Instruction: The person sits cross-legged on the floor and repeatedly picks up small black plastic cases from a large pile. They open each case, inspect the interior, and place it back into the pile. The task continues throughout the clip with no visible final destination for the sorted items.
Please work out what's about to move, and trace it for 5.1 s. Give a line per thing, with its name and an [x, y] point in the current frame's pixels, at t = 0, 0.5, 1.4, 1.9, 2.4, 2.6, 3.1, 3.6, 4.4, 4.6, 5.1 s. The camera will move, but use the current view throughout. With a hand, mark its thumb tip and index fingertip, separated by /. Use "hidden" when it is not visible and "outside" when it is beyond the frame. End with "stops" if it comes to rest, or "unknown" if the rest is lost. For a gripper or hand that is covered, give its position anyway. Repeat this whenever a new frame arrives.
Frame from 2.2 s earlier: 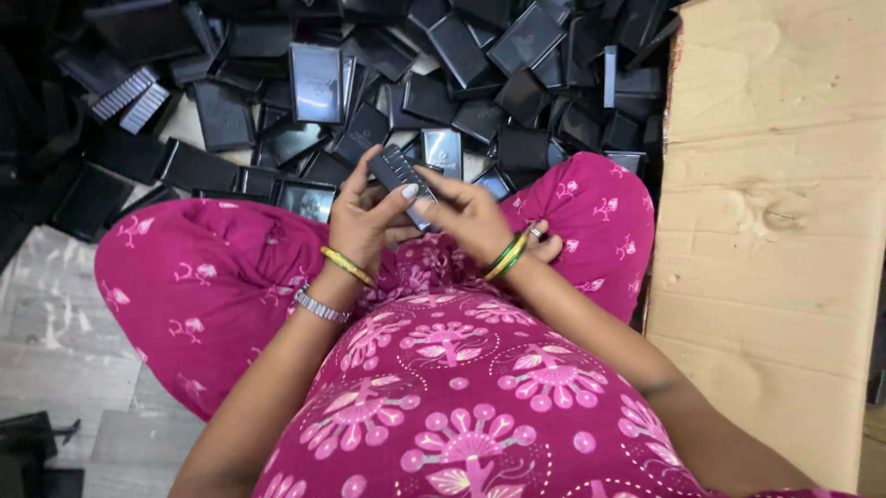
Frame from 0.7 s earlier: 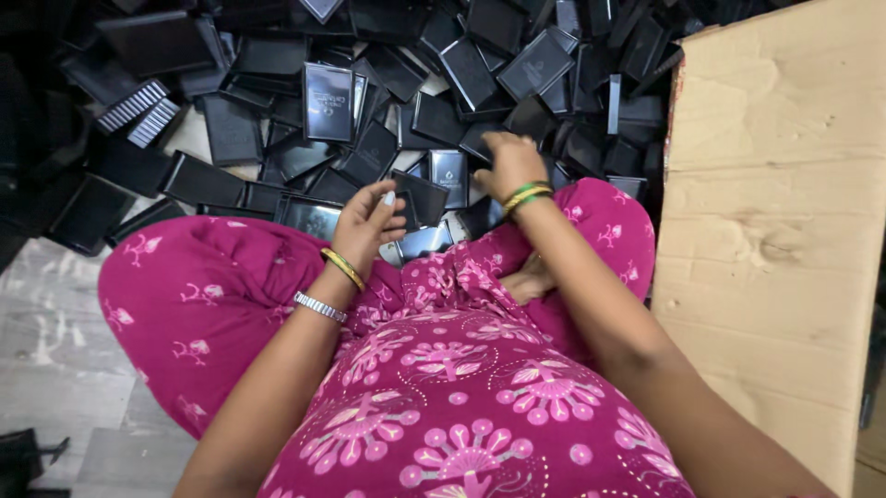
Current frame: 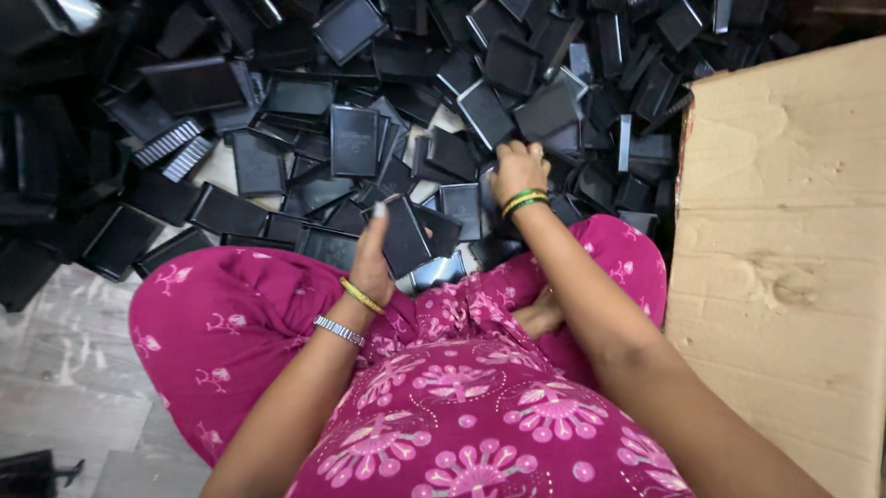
black plastic case lid: [401, 235] [409, 240] [414, 245] [460, 271] hidden hidden hidden hidden hidden hidden hidden
black ribbed case half: [496, 187] [446, 222] [430, 235] hidden hidden hidden hidden hidden hidden hidden hidden
black plastic case lid: hidden [489, 196] [489, 196] [489, 196] [489, 196] [486, 195] [412, 238] [410, 226] [516, 197] hidden hidden
black ribbed case half: hidden hidden [482, 143] [482, 143] [482, 143] [482, 143] [477, 125] [430, 212] hidden hidden hidden
left hand: [379, 209]/[402, 195] [403, 219]/[415, 190] [427, 245]/[417, 208] [435, 248]/[442, 235] [410, 224]/[418, 210] [411, 229]/[421, 218] [385, 209]/[415, 199] [409, 217]/[404, 187] [409, 228]/[417, 214] [387, 218]/[392, 202] [393, 223]/[398, 209]
right hand: [486, 171]/[496, 147] [470, 204]/[463, 189] [442, 267]/[438, 226] [479, 272]/[469, 264] [613, 166]/[612, 152] [493, 220]/[491, 199] [449, 152]/[468, 134] [450, 236]/[443, 202] [548, 206]/[538, 213] [849, 181]/[864, 164] [444, 215]/[469, 197]

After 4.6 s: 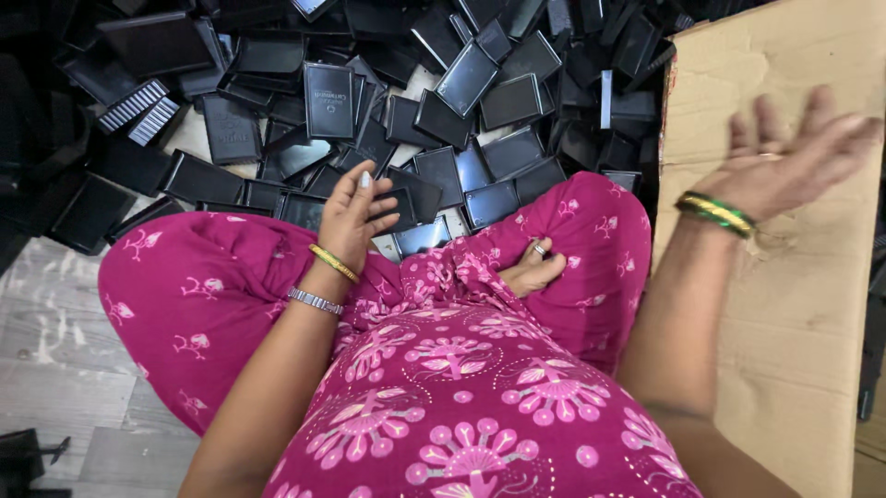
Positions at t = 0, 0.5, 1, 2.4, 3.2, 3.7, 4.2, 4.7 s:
black plastic case lid: [439, 177] [429, 181] [375, 185] [390, 189] [639, 89] hidden hidden hidden
black ribbed case half: [444, 119] [444, 119] [392, 108] [405, 180] hidden hidden hidden hidden
black plastic case lid: hidden hidden hidden [446, 158] [446, 158] [439, 161] [392, 186] [372, 186]
black ribbed case half: hidden hidden hidden [409, 130] [409, 130] [409, 130] [409, 130] [401, 84]
left hand: [367, 179]/[372, 165] [374, 186]/[379, 174] [344, 164]/[385, 169] [396, 190]/[377, 153] [388, 188]/[381, 168] [392, 186]/[401, 178] [380, 170]/[385, 160] [362, 175]/[364, 155]
right hand: [826, 111]/[841, 98] [427, 178]/[451, 160] [375, 131]/[373, 129] [414, 187]/[407, 167] [645, 103]/[642, 112] [441, 161]/[440, 111] [397, 188]/[400, 173] [402, 132]/[409, 102]

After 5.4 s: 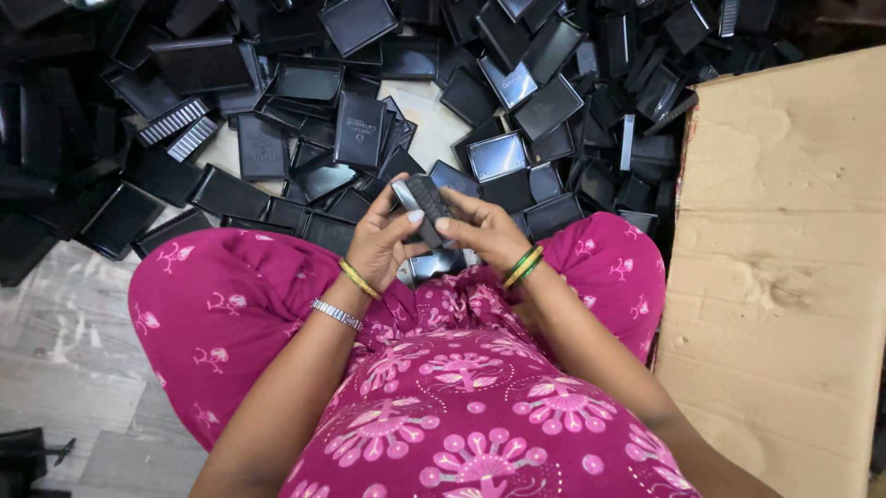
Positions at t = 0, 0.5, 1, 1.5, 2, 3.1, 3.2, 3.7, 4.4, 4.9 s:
black plastic case lid: [413, 212] [422, 222] [801, 136] hidden hidden hidden hidden hidden hidden hidden
black plastic case lid: [454, 181] [454, 181] [454, 181] [445, 177] [429, 194] [392, 212] [398, 217] [405, 222] [856, 184] hidden
black ribbed case half: hidden hidden hidden hidden hidden [416, 190] [417, 197] [415, 215] hidden hidden
left hand: [416, 215]/[406, 173] [402, 218]/[403, 193] [385, 196]/[386, 182] [395, 201]/[406, 195] [401, 202]/[397, 191] [377, 188]/[396, 173] [390, 201]/[396, 174] [399, 213]/[390, 179] [375, 196]/[383, 189] [410, 211]/[418, 206]
right hand: [445, 226]/[437, 192] [425, 258]/[426, 216] [771, 172]/[770, 161] [453, 198]/[462, 175] [438, 201]/[442, 190] [446, 213]/[442, 189] [438, 230]/[435, 200] [432, 240]/[422, 210] [829, 181]/[806, 166] [514, 176]/[514, 165]

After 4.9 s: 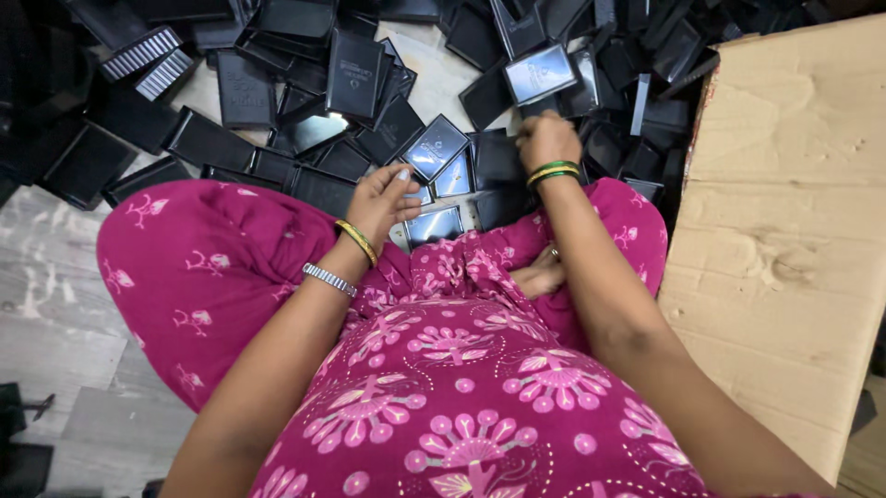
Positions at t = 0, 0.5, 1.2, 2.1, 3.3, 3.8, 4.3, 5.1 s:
black plastic case lid: [500, 159] [291, 157] [363, 153] [420, 189] hidden hidden hidden hidden
black ribbed case half: hidden hidden [471, 45] [438, 182] hidden hidden hidden hidden
black plastic case lid: hidden hidden hidden [508, 151] [508, 151] [502, 146] [410, 160] [384, 162]
left hand: [407, 169]/[415, 164] [264, 152]/[269, 131] [345, 143]/[337, 118] [401, 184]/[406, 154] [388, 158]/[397, 153] [407, 175]/[416, 166] [396, 159]/[407, 147] [349, 140]/[369, 120]
right hand: [519, 135]/[519, 123] [291, 67]/[291, 49] [486, 56]/[479, 29] [436, 220]/[425, 164] outside [495, 156]/[533, 123] [419, 176]/[432, 165] [462, 73]/[468, 74]

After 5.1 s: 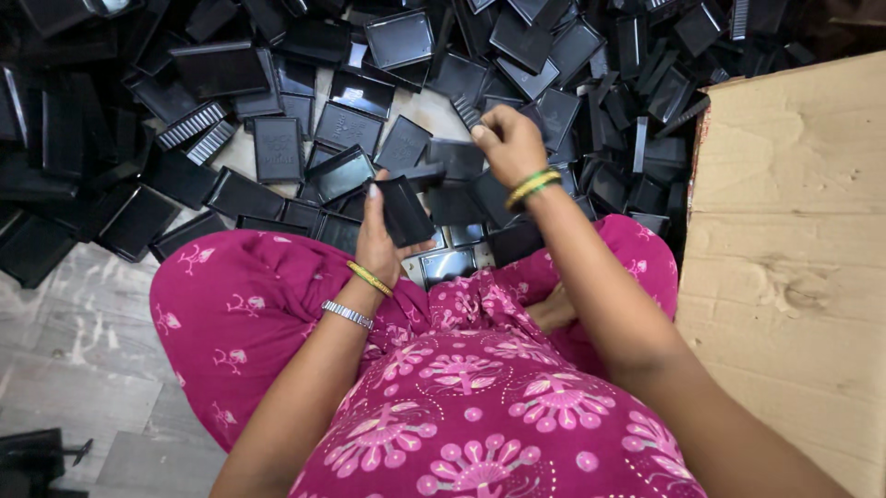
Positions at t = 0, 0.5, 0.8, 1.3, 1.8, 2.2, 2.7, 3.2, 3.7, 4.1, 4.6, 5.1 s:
black plastic case lid: [404, 210] [421, 223] [419, 223] [431, 236] [468, 262] [465, 260] hidden hidden hidden hidden hidden hidden
black ribbed case half: [471, 116] [435, 208] [438, 213] [452, 226] [454, 231] hidden hidden hidden hidden hidden hidden hidden
black plastic case lid: hidden [499, 193] [499, 193] [499, 193] [499, 193] [499, 193] [499, 193] [449, 210] [411, 225] [412, 211] [430, 228] [425, 219]
black ribbed case half: [455, 158] [455, 158] [455, 158] [455, 158] [455, 158] [455, 158] [455, 158] [455, 158] [447, 159] [446, 209] [440, 220] [464, 211]
left hand: [371, 191]/[388, 172] [427, 220]/[408, 178] [428, 224]/[405, 186] [433, 233]/[424, 196] [452, 253]/[451, 234] [438, 237]/[444, 219] [409, 204]/[427, 202] [421, 212]/[424, 199] [378, 199]/[405, 191] [407, 205]/[402, 176] [431, 232]/[414, 190] [423, 222]/[406, 185]
right hand: [471, 128]/[477, 127] [456, 230]/[454, 210] [458, 233]/[449, 207] [452, 261]/[448, 228] [481, 233]/[471, 220] [478, 250]/[470, 231] [766, 146]/[782, 135] [457, 218]/[461, 217] [458, 178]/[454, 139] [470, 209]/[462, 198] [447, 248]/[441, 204] [465, 226]/[460, 193]

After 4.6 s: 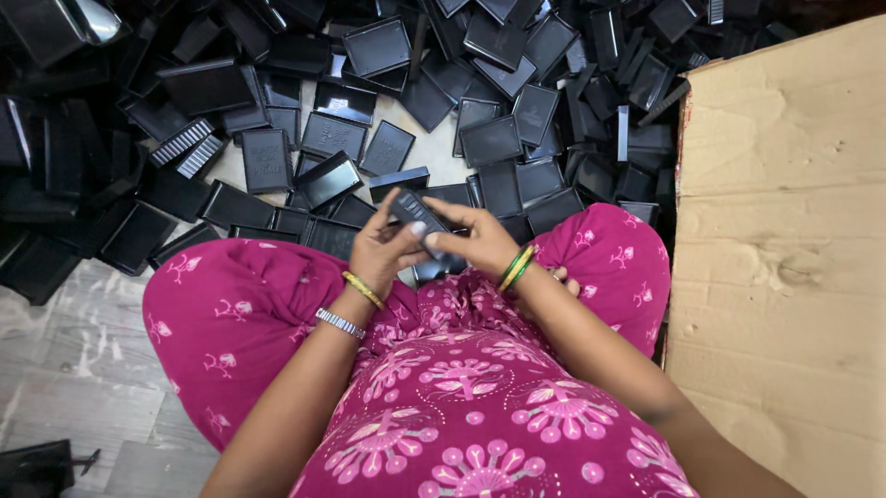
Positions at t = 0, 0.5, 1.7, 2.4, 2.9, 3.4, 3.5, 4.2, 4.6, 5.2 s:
black plastic case lid: [413, 225] [407, 217] [666, 126] hidden hidden hidden hidden hidden hidden hidden
black ribbed case half: [424, 219] [446, 208] hidden hidden hidden hidden hidden hidden hidden hidden
black plastic case lid: [399, 181] [399, 181] [399, 181] [389, 186] [371, 207] [406, 201] [407, 202] [596, 112] hidden hidden
black ribbed case half: [386, 149] [386, 149] [386, 149] [386, 149] [380, 149] [415, 183] [415, 183] hidden hidden hidden
black case with ribbed edge: [199, 156] [199, 156] [199, 156] [199, 156] [199, 156] [199, 156] [199, 156] [199, 156] [268, 144] [364, 126]
left hand: [416, 230]/[398, 191] [406, 220]/[389, 186] [400, 213]/[398, 200] [377, 200]/[387, 191] [329, 193]/[353, 175] [402, 196]/[379, 167] [405, 197]/[382, 167] [375, 188]/[365, 164] [218, 109]/[154, 103] [419, 158]/[413, 124]
right hand: [431, 244]/[424, 202] [446, 222]/[442, 191] [686, 156]/[658, 157] [398, 193]/[396, 172] [404, 166]/[361, 132] [428, 188]/[423, 173] [429, 192]/[423, 177] [619, 149]/[620, 158] [756, 145]/[774, 137] [460, 223]/[450, 188]

